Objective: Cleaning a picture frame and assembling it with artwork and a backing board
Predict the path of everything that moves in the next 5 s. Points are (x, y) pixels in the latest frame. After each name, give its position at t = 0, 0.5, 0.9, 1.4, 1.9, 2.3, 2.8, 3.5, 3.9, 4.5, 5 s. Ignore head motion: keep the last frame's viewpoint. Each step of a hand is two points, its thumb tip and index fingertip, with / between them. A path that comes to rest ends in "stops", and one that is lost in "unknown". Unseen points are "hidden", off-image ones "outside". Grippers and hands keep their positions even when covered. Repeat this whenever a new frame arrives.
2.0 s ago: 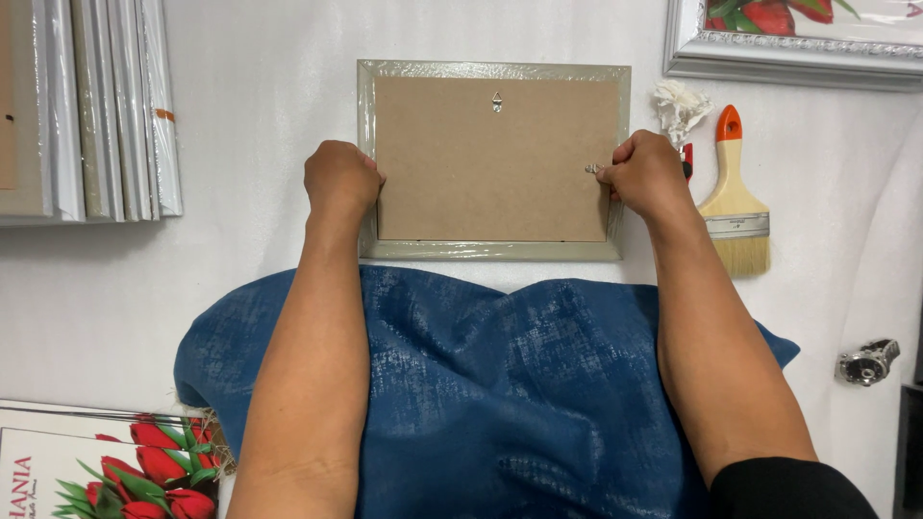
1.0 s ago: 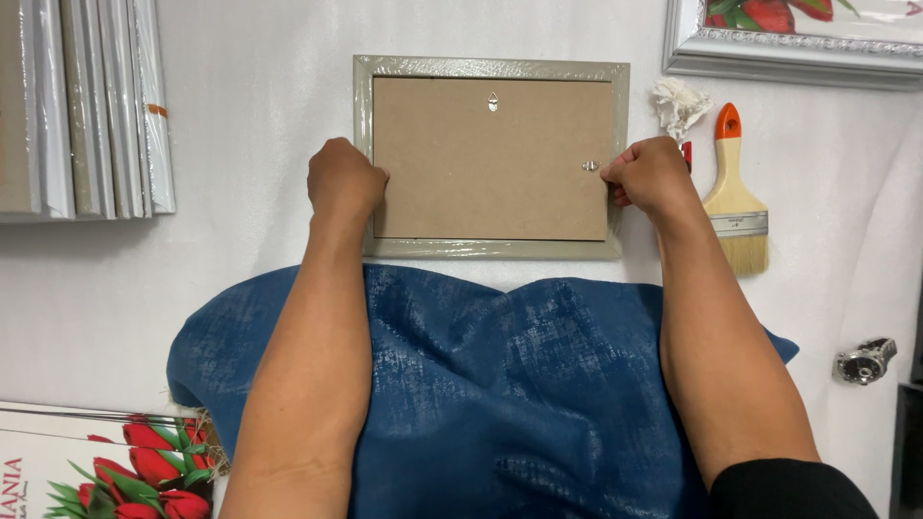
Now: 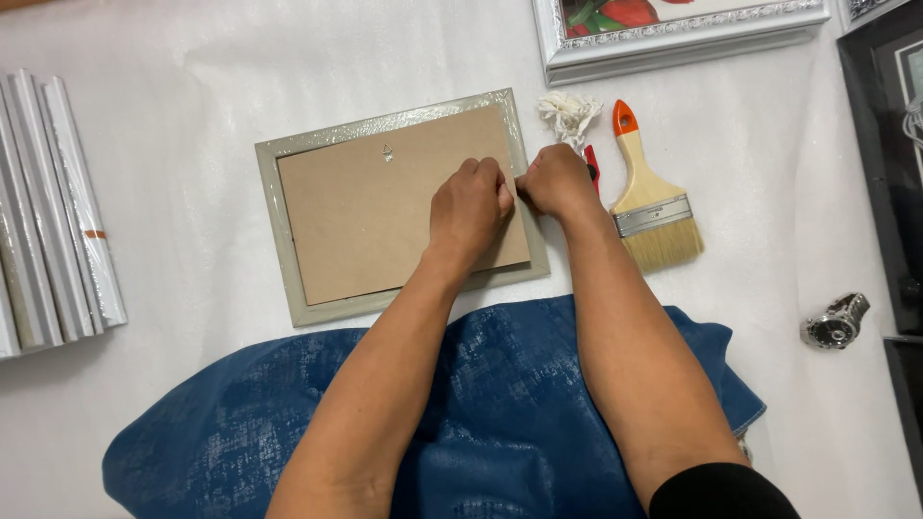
white picture frame with red tulip print: (402, 206) (402, 208) (404, 209) (404, 203) (406, 203) (406, 203) (406, 203) (406, 203) (404, 194) stops
left hand: (499, 187)/(493, 189) (496, 186)/(493, 190) (498, 187)/(492, 190) (502, 186)/(493, 186) (403, 225)/(375, 183) (381, 191)/(353, 167) (366, 169)/(334, 140) (357, 168)/(330, 140) (293, 220)/(284, 218) (303, 221)/(287, 221) (302, 221)/(285, 220)
right hand: (523, 186)/(528, 189) (529, 179)/(524, 189) (532, 177)/(524, 188) (533, 178)/(525, 189) (416, 218)/(425, 170) (430, 178)/(442, 172) (445, 141)/(452, 111) (443, 141)/(446, 109) (520, 163)/(528, 165) (512, 170)/(541, 150) (527, 159)/(541, 142)

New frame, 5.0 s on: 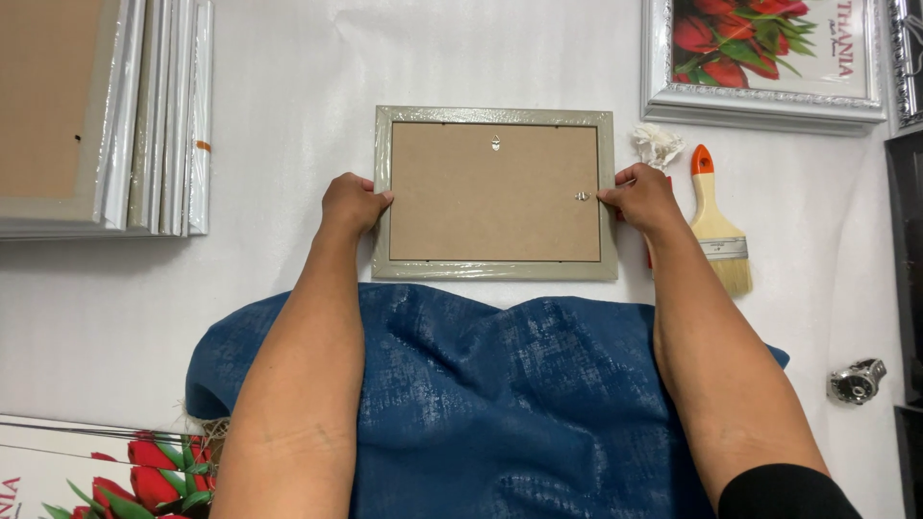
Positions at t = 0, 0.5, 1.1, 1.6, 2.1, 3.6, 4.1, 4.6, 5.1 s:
white picture frame with red tulip print: (495, 193) (497, 191) (495, 210) (492, 216) (491, 201) stops
left hand: (389, 199)/(371, 195) (427, 252)/(425, 244) (419, 262)/(424, 261) (421, 270)/(423, 267) (462, 249)/(445, 199) (464, 213)/(375, 187) (458, 210)/(374, 194) (453, 219)/(376, 204) (453, 222)/(382, 205)
right hand: (604, 196)/(618, 185) (571, 256)/(570, 255) (561, 274)/(560, 274) (558, 280)/(557, 278) (522, 256)/(535, 210) (527, 203)/(587, 183) (525, 207)/(581, 197) (533, 212)/(578, 203) (532, 218)/(579, 205)

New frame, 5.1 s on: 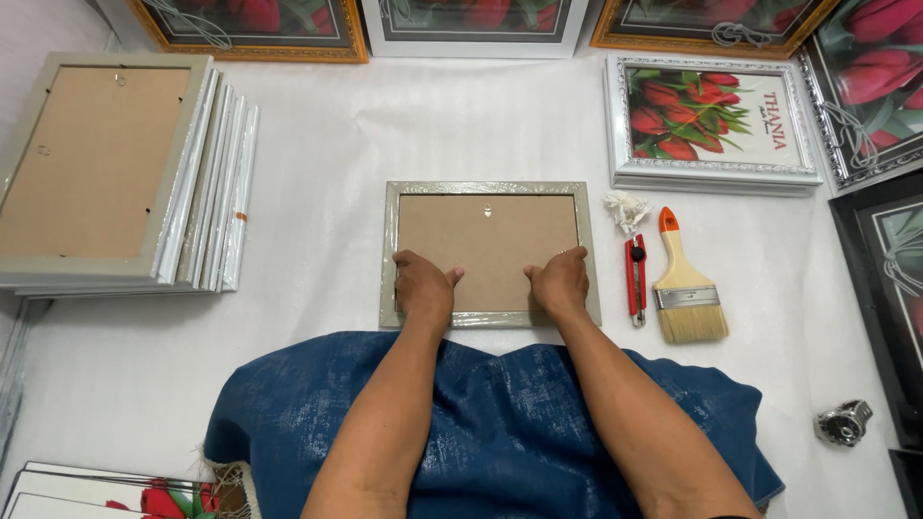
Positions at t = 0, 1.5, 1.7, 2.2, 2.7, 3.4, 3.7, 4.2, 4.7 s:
white picture frame with red tulip print: (489, 254) (488, 249) (488, 247) (489, 250) (483, 255) (493, 253) (443, 221) (319, 186) (306, 216)
brown backing board: (489, 254) (489, 254) (489, 254) (489, 254) (478, 250) (482, 248) (438, 222) hidden hidden
left hand: (459, 273)/(396, 259) (413, 285)/(382, 253) (419, 286)/(386, 254) (425, 293)/(391, 257) (515, 284)/(498, 249) (556, 237)/(496, 242) (493, 116)/(432, 148) (267, 149)/(306, 151) (161, 197)/(195, 167)
right hand: (528, 270)/(570, 259) (565, 271)/(585, 252) (564, 272)/(582, 253) (557, 281)/(580, 257) (567, 275)/(598, 272) (583, 264)/(590, 272) (466, 276)/(489, 205) (395, 250)/(413, 240) (440, 227)/(425, 241)

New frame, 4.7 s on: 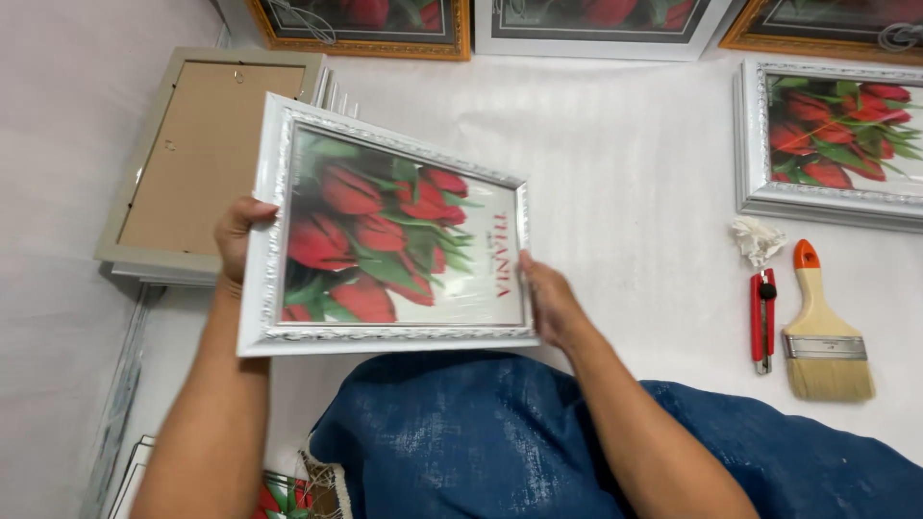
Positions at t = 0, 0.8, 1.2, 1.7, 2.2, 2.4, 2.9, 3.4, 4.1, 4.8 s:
white picture frame with red tulip print: (392, 235) (594, 263) (618, 262) (644, 252) (669, 258) (648, 265) (654, 294) (680, 290) (668, 280) (657, 266)
paintbrush with orange-tipped handle: (821, 326) (821, 326) (859, 320) (909, 313) (586, 341) (806, 345) outside (619, 130) outside (558, 306)
left hand: (260, 214)/(290, 184) (423, 222)/(465, 221) (431, 214)/(477, 215) (472, 210)/(519, 206) (502, 216)/(536, 220) (490, 218)/(531, 215) (498, 230)/(536, 226) (517, 224)/(559, 233) (507, 222)/(563, 213) (456, 215)/(510, 230)
right hand: (528, 251)/(508, 263) (778, 288)/(746, 275) (809, 261)/(824, 257) (858, 314)/(897, 326) (569, 337)/(582, 308) (795, 334)/(805, 318) outside (611, 109)/(615, 90) outside (523, 321)/(515, 291)

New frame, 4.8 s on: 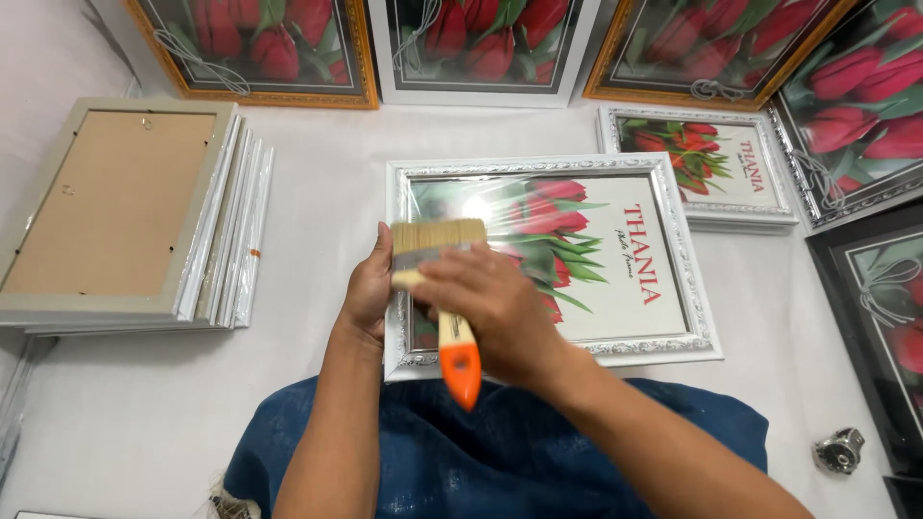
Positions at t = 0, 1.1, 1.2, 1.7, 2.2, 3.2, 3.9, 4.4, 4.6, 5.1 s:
white picture frame with red tulip print: (545, 264) (518, 262) (520, 261) (544, 267) (648, 227) (701, 134) (680, 135) (688, 136) stops
brown backing board: hidden hidden hidden hidden hidden (703, 133) (682, 134) (689, 135) stops
paintbrush with orange-tipped handle: (450, 296) (762, 327) (739, 349) (740, 332) stops
left hand: (364, 228)/(417, 240) (366, 224)/(407, 217) (365, 225)/(409, 217) (386, 223)/(432, 221) (464, 256)/(459, 264) (619, 141)/(598, 125) (614, 135)/(591, 127) (599, 118)/(573, 115) (565, 124)/(537, 122) (360, 157)/(337, 155)
right hand: (421, 312)/(410, 285) (777, 309)/(781, 314) (751, 334)/(749, 340) (699, 259)/(663, 251) (768, 265)/(769, 227) (801, 156)/(808, 122) (772, 156)/(771, 146) (787, 151)/(803, 128) (754, 149)/(770, 124) (564, 127)/(572, 94)

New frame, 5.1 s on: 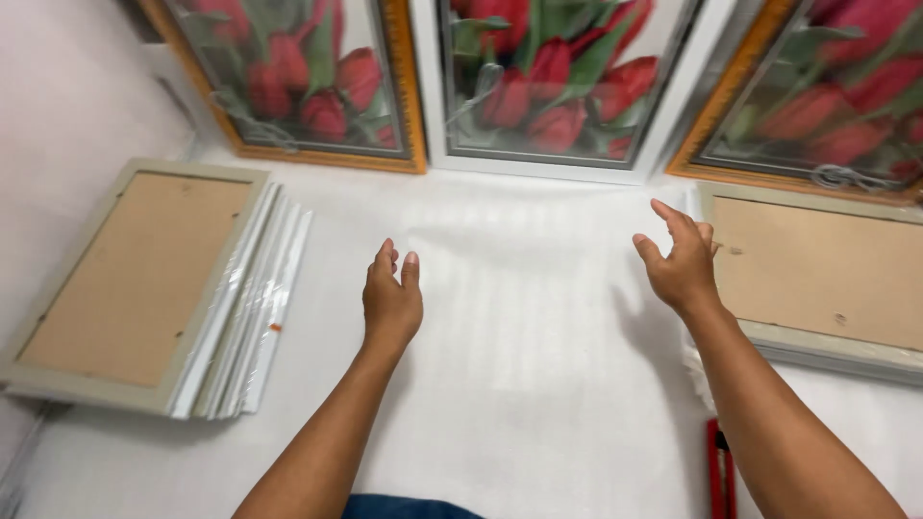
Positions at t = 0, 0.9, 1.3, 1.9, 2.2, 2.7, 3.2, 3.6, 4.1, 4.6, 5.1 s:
plastic-wrapped picture frame with brown back: (137, 278) (75, 303) (70, 301) (136, 342) (416, 372) (562, 414) stops
red utility knife: (720, 470) (720, 470) (720, 470) (720, 470) (720, 470) (720, 470) (720, 470) (720, 470) (720, 470) (749, 484) (749, 458)
left hand: (410, 258)/(388, 247) (145, 375)/(89, 402) (117, 378)/(62, 403) (152, 431)/(98, 406) (340, 392)/(296, 349) (444, 414)/(421, 371) (455, 411)/(432, 379) (458, 410)/(430, 383) (463, 417)/(431, 390) (461, 413)/(431, 385) (470, 409)/(448, 378)
right hand: (639, 238)/(652, 203) (248, 192)/(268, 160) (251, 201)/(263, 175) (365, 274)/(395, 271) (586, 377)/(615, 385) (658, 470)/(691, 477) (661, 468)/(690, 490) (655, 446)/(680, 453) (664, 445)/(687, 451) (713, 435)/(724, 436) (737, 451)/(759, 447)

